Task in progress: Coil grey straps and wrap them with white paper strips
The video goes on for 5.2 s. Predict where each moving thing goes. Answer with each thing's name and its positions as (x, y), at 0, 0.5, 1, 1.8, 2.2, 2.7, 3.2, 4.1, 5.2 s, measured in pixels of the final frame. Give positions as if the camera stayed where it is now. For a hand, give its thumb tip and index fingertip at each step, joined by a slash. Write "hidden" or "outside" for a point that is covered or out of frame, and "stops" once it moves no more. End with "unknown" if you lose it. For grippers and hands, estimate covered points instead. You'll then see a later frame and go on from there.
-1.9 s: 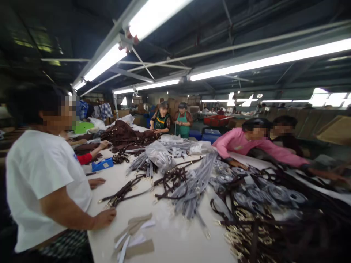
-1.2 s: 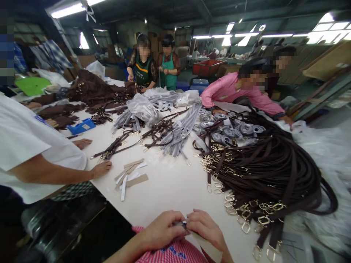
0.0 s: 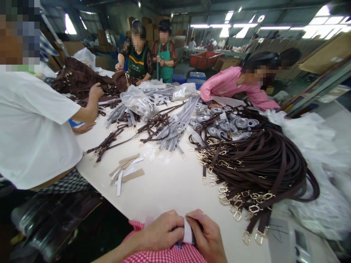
coiled grey strap: (184, 235) (184, 234) (192, 239) (187, 203) (187, 196) (188, 203) (184, 201) (191, 215) (192, 220)
white paper strip: (188, 230) (188, 221) (184, 221) (182, 198) (183, 197) (184, 202) (182, 198) (189, 210) (190, 215)
left hand: (185, 234)/(182, 242) (184, 244)/(180, 238) (185, 247)/(189, 238) (187, 196)/(181, 204) (182, 198)/(182, 201) (181, 203)/(185, 204) (182, 194)/(181, 198) (187, 208)/(190, 214) (184, 220)/(189, 214)
right hand: (190, 219)/(187, 224) (186, 217)/(193, 225) (183, 222)/(190, 223) (183, 205)/(179, 212) (185, 202)/(184, 211) (183, 208)/(184, 221) (186, 225)/(185, 197) (191, 203)/(189, 208) (193, 204)/(190, 207)

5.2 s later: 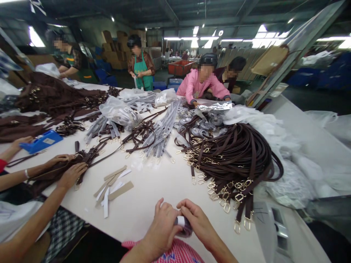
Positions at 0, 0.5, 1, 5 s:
left hand: (176, 228)/(181, 220) (178, 227)/(177, 225) (182, 224)/(183, 225) unknown
right hand: (181, 208)/(179, 212) (184, 234)/(173, 207) (182, 232)/(175, 202) unknown

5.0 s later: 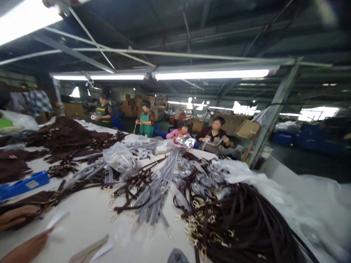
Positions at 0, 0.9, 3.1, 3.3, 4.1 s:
coiled grey strap: hidden (179, 154) (198, 178) (206, 204) (214, 227)
white paper strip: hidden hidden (193, 175) (196, 199) (203, 230)

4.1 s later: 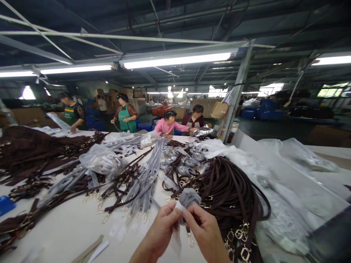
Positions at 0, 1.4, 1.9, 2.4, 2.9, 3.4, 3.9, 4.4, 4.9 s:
coiled grey strap: (188, 202) (189, 216) (192, 214) (199, 220) (202, 235) (203, 249) (197, 250) (194, 259) (193, 257)
white paper strip: (180, 207) (184, 223) (193, 227) (198, 231) (206, 248) (209, 259) (206, 257) outside (198, 262)
left hand: (182, 210)/(186, 211) (186, 223)/(187, 229) (190, 228)/(195, 227) (194, 234)/(197, 221) (186, 235)/(192, 218) (194, 253)/(207, 255) (180, 236)/(181, 235) outside/(192, 260) outside
right hand: (182, 210)/(188, 226) (189, 225)/(192, 231) (189, 227)/(189, 223) (205, 239)/(199, 226) (212, 248)/(204, 236) (214, 255)/(205, 248) (210, 254)/(199, 250) (203, 262)/(193, 252) (201, 258)/(191, 253)

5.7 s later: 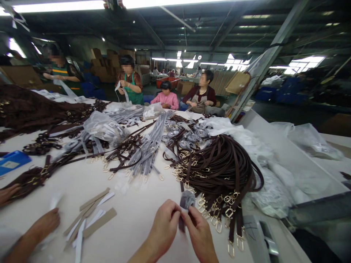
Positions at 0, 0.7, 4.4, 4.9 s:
coiled grey strap: (186, 207) (182, 216) hidden hidden
left hand: (178, 214)/(180, 218) (176, 219)/(177, 210) unknown

